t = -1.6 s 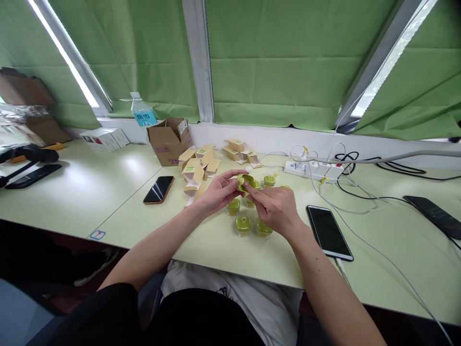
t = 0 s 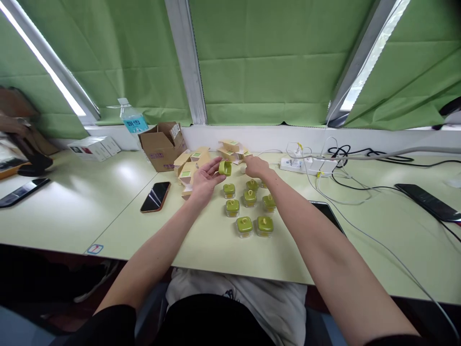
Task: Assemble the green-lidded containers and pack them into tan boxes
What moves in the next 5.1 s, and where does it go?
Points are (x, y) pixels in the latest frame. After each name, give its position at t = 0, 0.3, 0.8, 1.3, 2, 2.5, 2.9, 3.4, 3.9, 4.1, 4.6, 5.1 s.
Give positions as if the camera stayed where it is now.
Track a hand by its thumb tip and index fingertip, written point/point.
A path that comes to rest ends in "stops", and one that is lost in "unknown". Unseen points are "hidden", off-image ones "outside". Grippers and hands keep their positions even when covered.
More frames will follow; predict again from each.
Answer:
green container lid: (225, 168) (224, 168) (231, 173) (240, 182) (244, 181) (243, 182) (242, 181) (234, 182) (234, 182) (234, 180) (218, 168) (223, 168)
white plastic insert: hidden (246, 160) (247, 164) (250, 182) (250, 181) (246, 182) (243, 183) (239, 184) (239, 184) (238, 182) (224, 167) (228, 167)
left hand: (229, 177)/(222, 158) (230, 177)/(224, 160) (236, 182)/(230, 165) (239, 189)/(243, 171) (248, 190)/(246, 170) (243, 188)/(244, 167) (242, 189)/(243, 167) (241, 190)/(239, 168) (241, 192)/(239, 171) (241, 192)/(238, 167) (230, 174)/(221, 157) (233, 176)/(226, 161)
right hand: (249, 170)/(243, 164) (246, 174)/(243, 168) (241, 164)/(245, 162) (245, 182)/(246, 182) (244, 178)/(244, 183) (244, 180)/(240, 185) (244, 180)/(240, 185) (244, 182)/(238, 179) (239, 184)/(239, 177) (238, 184)/(237, 178) (276, 172)/(271, 166) (277, 171)/(275, 170)

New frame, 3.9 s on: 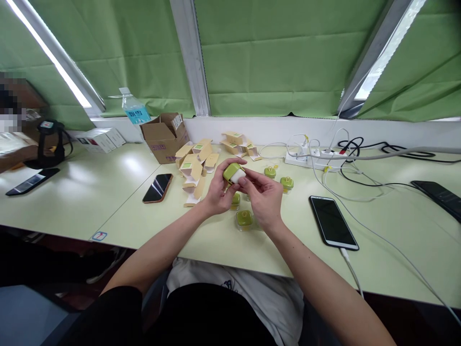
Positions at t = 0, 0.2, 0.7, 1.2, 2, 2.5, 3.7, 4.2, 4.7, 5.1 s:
green container lid: (230, 172) (231, 170) (216, 158) (221, 158) (223, 159) (236, 171) (247, 175) (247, 163) (241, 168) (241, 169)
white plastic insert: (238, 176) (238, 174) (224, 159) (229, 159) (231, 159) (241, 171) (252, 176) hidden hidden hidden
clear container base: hidden hidden hidden (279, 162) (258, 164) (253, 172) (255, 177) (251, 165) (241, 173) (241, 174)
left hand: (241, 185)/(239, 162) (241, 184)/(238, 159) (230, 165)/(222, 148) (233, 168)/(227, 153) (233, 169)/(225, 151) (241, 181)/(240, 161) (243, 183)/(252, 158) (240, 169)/(252, 153) (234, 171)/(248, 167) (220, 159)/(224, 150)
right hand: (238, 176)/(239, 169) (237, 176)/(238, 170) (280, 166)/(274, 160) (281, 165)/(279, 164) (251, 167)/(259, 155) (251, 175)/(246, 163) (247, 176)/(244, 167) (254, 167)/(255, 158) (268, 162)/(267, 160) (267, 163)/(264, 161)

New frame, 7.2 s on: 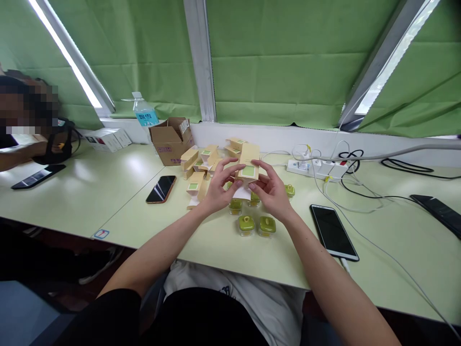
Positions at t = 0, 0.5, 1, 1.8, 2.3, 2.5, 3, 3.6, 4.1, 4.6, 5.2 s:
left hand: (241, 181)/(244, 167) (240, 187)/(247, 165) (245, 188)/(243, 167) (243, 182)/(236, 173) (244, 183)/(237, 174) (243, 184)/(239, 172) (239, 182)/(241, 170) (238, 182)/(236, 172) (243, 183)/(240, 173) (243, 181)/(239, 175) (241, 180)/(235, 165)

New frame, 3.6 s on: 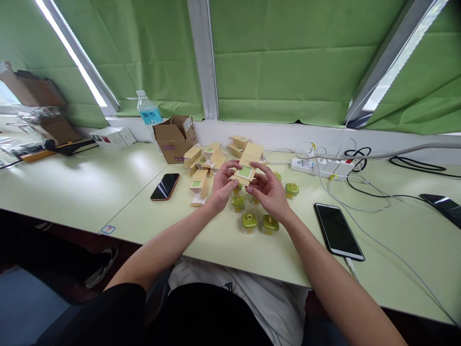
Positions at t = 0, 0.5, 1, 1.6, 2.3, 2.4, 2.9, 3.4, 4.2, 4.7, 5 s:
tan box with green label: (249, 164) (250, 164) (249, 164) (249, 160) (229, 162) (228, 160) (217, 178) (224, 204) (228, 208) (230, 211) (229, 213)
green-lidded clear container: (239, 204) (239, 204) (239, 204) (239, 204) (239, 204) (239, 204) (237, 201) (249, 186) (236, 190) (233, 195) (229, 200)
left hand: (241, 180)/(239, 169) (246, 181)/(243, 171) (246, 178)/(242, 173) (244, 178)/(238, 162) (239, 170)/(221, 150) (236, 169)/(219, 149) (219, 188)/(213, 161) (224, 210)/(222, 195) (220, 194)/(224, 199) (231, 208)/(231, 195) (232, 212)/(234, 193)
right hand: (244, 187)/(249, 164) (246, 186)/(251, 162) (248, 181)/(249, 164) (248, 183)/(248, 161) (250, 189)/(245, 185) (248, 191)/(247, 186) (236, 211)/(239, 202) (244, 193)/(245, 184) (231, 194)/(233, 191) (232, 202)/(229, 190) (231, 207)/(228, 196)

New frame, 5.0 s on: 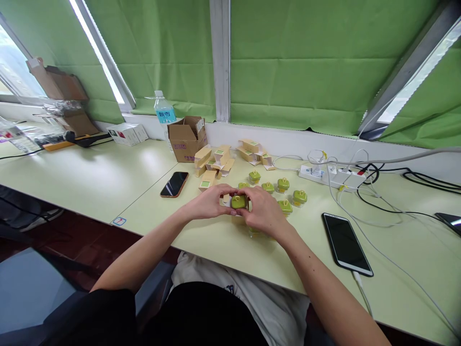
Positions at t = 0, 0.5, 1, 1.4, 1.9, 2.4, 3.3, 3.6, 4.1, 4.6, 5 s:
tan box with green label: (237, 215) (237, 215) (235, 213) (233, 208) (234, 210) (234, 208) (235, 208) (234, 207) (236, 134) (230, 135) (227, 144)
left hand: (240, 214)/(242, 196) (236, 224)/(243, 196) (230, 213)/(241, 193) (231, 204)/(240, 187) (233, 211)/(232, 193) (230, 209)/(234, 198) (231, 213)/(231, 213) (231, 211)/(236, 201) (234, 139)/(236, 126) (234, 137)/(229, 129) (234, 147)/(229, 136)
right hand: (238, 209)/(236, 198) (242, 204)/(239, 207) (245, 200)/(240, 205) (245, 203)/(234, 207) (244, 209)/(237, 209) (247, 201)/(242, 201) (248, 209)/(240, 214) (253, 200)/(246, 203) (271, 184)/(262, 185) (267, 188)/(261, 194) (265, 190)/(259, 194)

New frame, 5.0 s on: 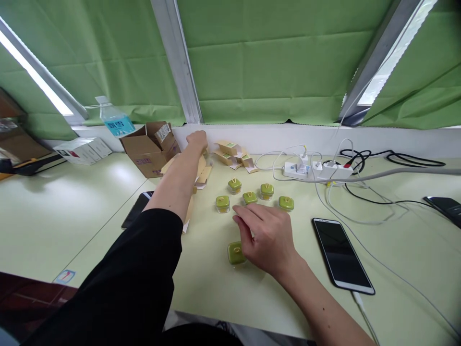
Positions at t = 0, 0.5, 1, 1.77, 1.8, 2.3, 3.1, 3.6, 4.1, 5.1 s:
tan box with green label: (227, 148) (227, 148) (233, 144) (243, 179) (244, 178) (232, 183) (234, 183) (234, 183) (234, 184) (227, 187)
left hand: (210, 151)/(204, 140) (218, 150)/(211, 132) (229, 151)/(232, 138) (230, 196)/(218, 163) (230, 198)/(215, 163) (226, 203)/(212, 179) (228, 209)/(228, 186) (229, 215)/(230, 189) (236, 226)/(228, 183) (224, 216)/(220, 189)
right hand: (240, 215)/(235, 218) (239, 216)/(235, 217) (248, 207)/(244, 209) (254, 197)/(260, 176) (254, 197)/(261, 175) (237, 208)/(247, 181) (237, 212)/(238, 185) (239, 205)/(237, 187) (238, 207)/(238, 185) (228, 220)/(231, 191)

